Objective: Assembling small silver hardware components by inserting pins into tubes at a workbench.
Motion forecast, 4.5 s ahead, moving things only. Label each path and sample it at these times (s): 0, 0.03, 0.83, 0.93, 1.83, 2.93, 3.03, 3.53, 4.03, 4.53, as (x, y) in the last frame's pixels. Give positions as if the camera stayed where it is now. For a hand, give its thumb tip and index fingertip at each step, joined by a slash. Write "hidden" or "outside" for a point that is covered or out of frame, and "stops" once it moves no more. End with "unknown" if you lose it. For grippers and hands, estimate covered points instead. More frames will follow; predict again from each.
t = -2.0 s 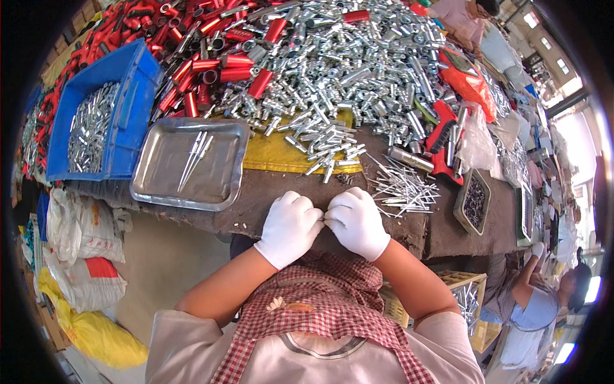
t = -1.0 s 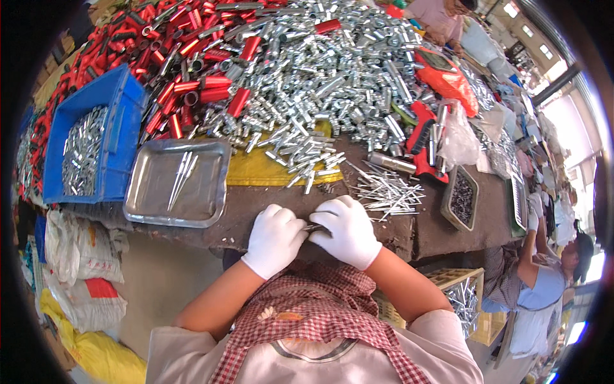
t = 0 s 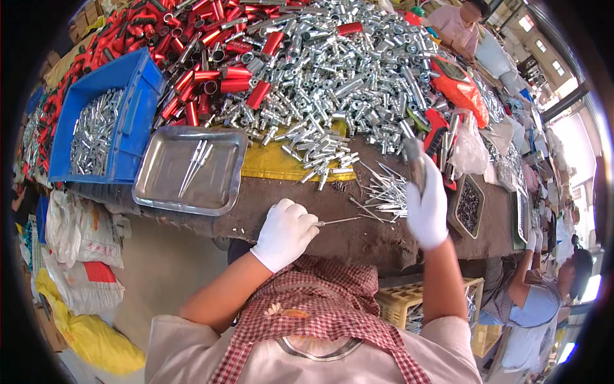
thick steel cylinder tool: (415, 163) (417, 177) (363, 232) (342, 239) (400, 166) stops
silver tube with pin: (328, 223) (326, 223) (328, 220) (335, 222) (306, 224) (199, 147) (206, 144) hidden hidden hidden
left hand: (314, 231)/(312, 225) (312, 232)/(310, 226) (314, 232)/(313, 225) (317, 233)/(315, 225) (308, 229)/(305, 217) (209, 151)/(190, 149) (214, 149)/(194, 146) (252, 146)/(239, 141) (307, 174)/(299, 162) (303, 188)/(305, 182)
right hand: (406, 187)/(416, 161) (401, 197)/(419, 166) (353, 250)/(366, 218) (349, 255)/(354, 227) (318, 232)/(311, 225) (326, 220)/(327, 206) (331, 220)/(332, 207) (394, 184)/(395, 186) (405, 172)/(407, 172) (352, 219)/(349, 214)

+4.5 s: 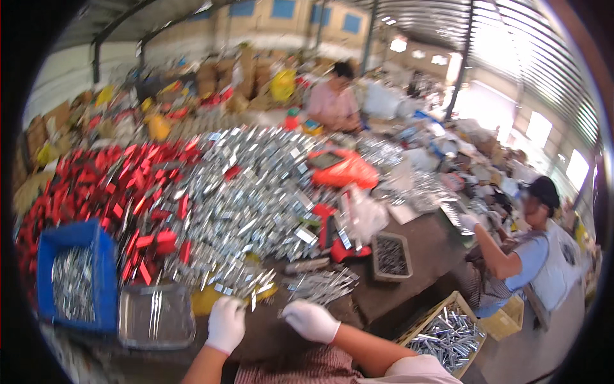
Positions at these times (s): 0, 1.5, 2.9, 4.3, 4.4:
left hand: (242, 309)/(242, 304) (274, 339)/(270, 333) (273, 334)/(271, 329) stops
right hand: (288, 318)/(285, 316) (286, 332)/(282, 328) (280, 331)/(278, 327) (281, 330)/(280, 323) (285, 326)/(285, 320)

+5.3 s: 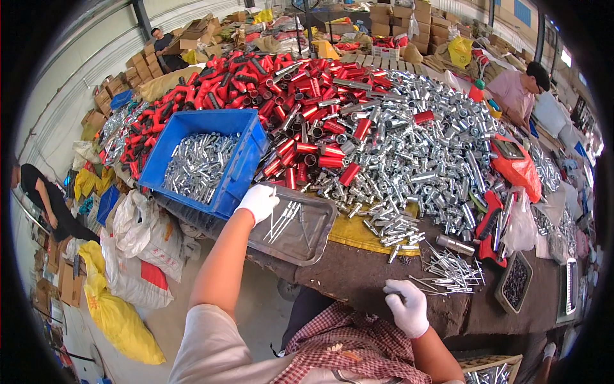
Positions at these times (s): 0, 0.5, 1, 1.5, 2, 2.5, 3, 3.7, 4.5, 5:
silver tube with pin: (272, 217) (279, 208) (294, 207) (291, 216) stops
silver tube with pin: hidden hidden hidden hidden hidden (380, 278) (396, 288) (395, 292) (387, 285) (404, 290)
left hand: (277, 197)/(273, 197) (289, 208)/(279, 206) (300, 219)/(284, 209) (371, 240)/(364, 222) (388, 255)/(388, 245) (376, 283)/(376, 277) (386, 290)/(389, 280) (386, 297)/(388, 289) (371, 285)/(371, 281) (391, 291)/(391, 288)
right hand: (388, 297)/(388, 286) (400, 292)/(401, 285) (422, 290)/(424, 283) (483, 283)/(485, 284) (499, 269)/(500, 273) (398, 299)/(401, 297) (411, 294)/(412, 291) (406, 298)/(409, 289) (400, 255)/(401, 254) (428, 275)/(427, 268)

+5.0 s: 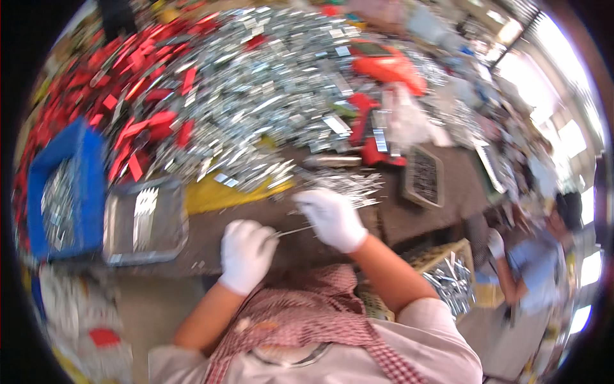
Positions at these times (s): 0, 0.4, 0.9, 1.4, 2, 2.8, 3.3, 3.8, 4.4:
silver tube with pin: (285, 233) (266, 238) (267, 240) (270, 240) (259, 249) (135, 222) (132, 222) stops
left hand: (273, 240)/(270, 237) (273, 242)/(269, 238) (270, 245)/(265, 241) (265, 241)/(263, 233) (254, 252)/(248, 247) (136, 211)/(132, 212) (144, 191)/(138, 189) (278, 176)/(278, 175) (242, 229)/(243, 225)
right hand: (303, 207)/(298, 199) (279, 238)/(276, 233) (274, 240)/(278, 236) (276, 248)/(276, 245) (263, 253)/(264, 248) (345, 215)/(341, 203) (335, 195)/(330, 183) (323, 185)/(320, 181) (291, 226)/(288, 221)

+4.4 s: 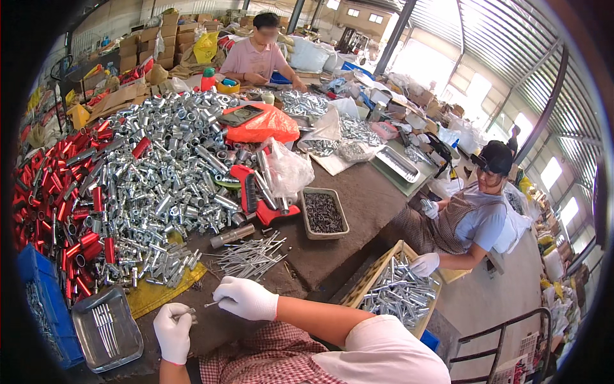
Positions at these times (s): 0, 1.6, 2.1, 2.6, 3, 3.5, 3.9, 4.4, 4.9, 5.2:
silver tube with pin: (192, 312) (213, 319) (212, 316) (207, 316) (207, 322) (211, 319) (212, 314) (208, 319) (85, 335) (94, 326)
left hand: (187, 315)/(186, 312) (213, 326)/(207, 320) (208, 322)/(204, 321) (207, 321)/(204, 320) (210, 324)/(207, 323) (211, 322)/(207, 322) (212, 320)/(209, 317) (207, 325)/(203, 322) (79, 325)/(81, 320) (93, 317)/(93, 320)
right hand: (224, 301)/(219, 297) (225, 312)/(222, 309) (213, 279)/(217, 279) (216, 312)/(213, 308) (214, 323)/(217, 319) (219, 321)/(220, 316) (226, 324)/(220, 319) (218, 319)/(216, 313) (224, 298)/(215, 284) (276, 261)/(275, 258)

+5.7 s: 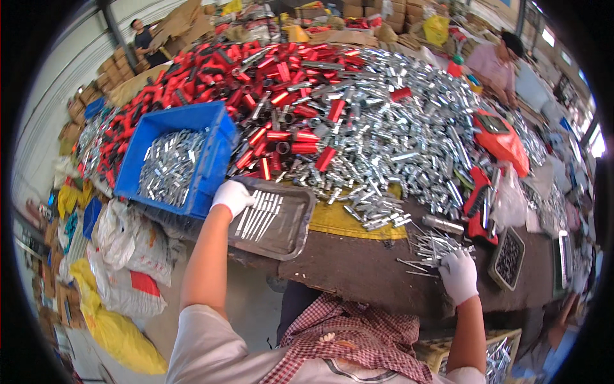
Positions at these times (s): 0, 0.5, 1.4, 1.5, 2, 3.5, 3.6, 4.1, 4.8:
thin silver pin: hidden (462, 242) (434, 267) (453, 275) hidden hidden hidden (415, 315) (418, 274)
left hand: (255, 200)/(245, 204) (325, 200)/(317, 196) (384, 316)/(386, 318) (365, 314)/(366, 315) (363, 321)/(361, 315) (261, 273)/(257, 275) (256, 278)/(252, 281) (406, 282)/(401, 282) (372, 204)/(371, 204)
right hand: (442, 268)/(446, 265) (467, 246)/(468, 245) (438, 270)/(435, 268) (467, 283)/(463, 282) outside unknown

